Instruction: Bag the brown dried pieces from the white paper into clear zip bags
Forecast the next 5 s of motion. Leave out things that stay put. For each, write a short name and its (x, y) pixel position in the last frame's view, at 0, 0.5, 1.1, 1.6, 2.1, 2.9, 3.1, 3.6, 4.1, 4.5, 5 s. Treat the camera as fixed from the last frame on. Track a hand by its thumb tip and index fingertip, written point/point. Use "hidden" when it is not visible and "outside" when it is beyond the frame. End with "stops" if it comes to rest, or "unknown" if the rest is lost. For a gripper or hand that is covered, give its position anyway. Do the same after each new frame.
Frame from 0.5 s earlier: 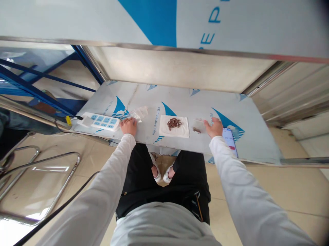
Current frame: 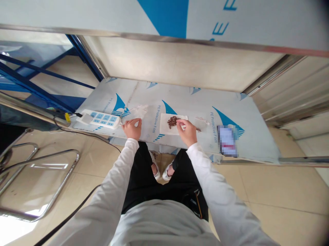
small clear zip bag: (137, 123) (150, 128) (162, 136) (167, 140) (171, 142) (171, 139) (170, 140) (165, 142) (166, 137) (168, 132) (172, 134)
left hand: (141, 120)/(141, 119) (152, 129)/(153, 127) (162, 132)/(161, 131) (167, 135)/(167, 136) (173, 136)/(171, 136) (177, 152)/(172, 132) (176, 145)/(174, 131) (172, 143)/(169, 134) (173, 139)/(170, 130) (173, 134)/(170, 125) (179, 135)/(175, 124)
right hand: (178, 124)/(176, 123) (149, 119)/(152, 122) (165, 137)/(162, 130) (169, 141)/(166, 136) (172, 143)/(170, 142) (177, 143)/(172, 139) (173, 144)/(172, 141) (179, 123)/(178, 121) (180, 121)/(177, 121) (172, 125)/(170, 123) (174, 133)/(173, 137)

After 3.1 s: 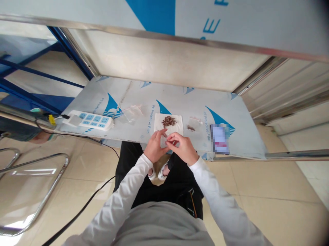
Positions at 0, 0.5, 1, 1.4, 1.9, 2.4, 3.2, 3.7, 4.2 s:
small clear zip bag: (164, 141) (159, 142) (161, 138) (162, 132) (167, 135) (170, 137) (166, 135) (169, 136) (170, 139)
left hand: (170, 145)/(168, 131) (167, 143)/(163, 134) (167, 139)/(164, 130) (167, 134)/(164, 125) (173, 135)/(169, 124) (175, 136)/(172, 128) (171, 133)/(166, 125) (175, 135)/(171, 125) (166, 136)/(167, 135)
right hand: (167, 144)/(166, 141) (173, 123)/(172, 121) (174, 121)/(171, 120) (166, 125)/(164, 123) (167, 134)/(167, 138) (170, 137)/(167, 137) (175, 126)/(173, 126) (169, 135)/(166, 135) (176, 138)/(172, 141)

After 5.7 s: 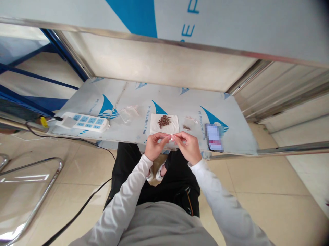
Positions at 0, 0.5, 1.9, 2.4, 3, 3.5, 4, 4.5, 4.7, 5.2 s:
small clear zip bag: (172, 142) (174, 138) (193, 126) stops
small clear zip bag: hidden hidden (148, 129) (168, 134) (168, 137) (156, 137) (152, 134) (161, 130) stops
left hand: (171, 138)/(171, 137) (175, 132)/(174, 134) (151, 126)/(146, 126) (168, 127)/(168, 129) (166, 137)/(165, 136) (161, 136)/(159, 133) (158, 134)/(155, 130) (168, 130)/(165, 125) stops
right hand: (173, 137)/(172, 139) (175, 131)/(175, 134) (153, 123)/(154, 124) (168, 131)/(172, 134) (168, 135)/(167, 132) (166, 125)/(165, 122) (165, 121)/(162, 121) (161, 127)/(157, 125) (160, 126)/(157, 124) (162, 126)/(160, 127)

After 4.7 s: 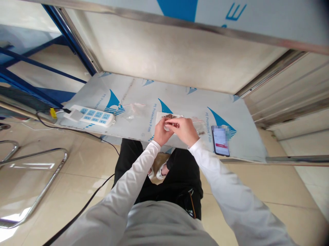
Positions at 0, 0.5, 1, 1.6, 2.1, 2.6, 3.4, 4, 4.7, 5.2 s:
small clear zip bag: (167, 128) (167, 128) (162, 128) (156, 127) (165, 126) (172, 132) (174, 136) (177, 138) (179, 138) (200, 127)
left hand: (175, 128)/(172, 122) (176, 128)/(171, 121) (170, 126)/(165, 121) (165, 126)/(160, 122) (173, 131)/(167, 121) (170, 124)/(168, 125) (175, 127)/(172, 129) (178, 131)/(176, 132) (173, 128)/(178, 135) (136, 114)/(133, 111)
right hand: (167, 125)/(164, 123) (169, 125)/(167, 126) (178, 120)/(176, 118) (175, 123)/(172, 121) (164, 129)/(163, 132) (173, 130)/(175, 121) (177, 129)/(176, 129) (180, 132)/(180, 134) (183, 132)/(183, 133) (204, 119)/(208, 119)

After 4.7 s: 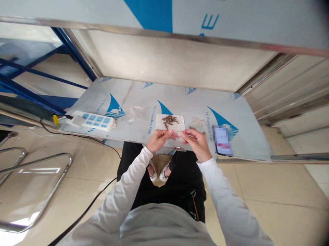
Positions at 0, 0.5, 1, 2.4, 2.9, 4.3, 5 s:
small clear zip bag: (177, 140) (200, 127) stops
small clear zip bag: hidden (132, 114) (153, 124) (165, 140) (157, 144) (166, 133) (168, 132)
left hand: (172, 130)/(178, 137) (136, 117)/(133, 114) (155, 123)/(156, 118) (171, 148)/(168, 128) (164, 145)/(161, 138) (175, 134)/(170, 128) (176, 132)/(170, 127)
right hand: (182, 134)/(182, 134) (204, 119)/(208, 119) (171, 118)/(169, 120) (168, 143)/(165, 140) (171, 122)/(167, 119) (167, 132)/(165, 130) (171, 131)/(166, 125)

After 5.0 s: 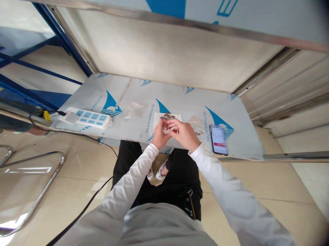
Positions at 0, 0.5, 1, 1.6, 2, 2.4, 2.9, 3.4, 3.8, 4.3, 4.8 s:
small clear zip bag: (166, 131) (162, 128) (162, 134) (167, 140) (167, 143) (164, 144) (153, 140) (155, 135) (151, 135) (155, 134) (156, 136)
left hand: (175, 131)/(169, 125) (169, 127)/(163, 123) (169, 138)/(162, 127) (167, 135)/(167, 137) (165, 144)/(164, 148) (171, 148)/(168, 138) (164, 144)/(156, 134) (165, 136)/(157, 128) (162, 136)/(153, 129) (165, 135)/(158, 128) (165, 136)/(158, 129)
right hand: (170, 130)/(165, 124) (175, 125)/(173, 123) (161, 133)/(160, 133) (168, 136)/(166, 138) (173, 142)/(167, 141) (168, 143)/(168, 141) (171, 128)/(170, 126) (162, 126)/(159, 126) (164, 126)/(162, 125) (159, 131)/(157, 130) (158, 132)/(156, 133)

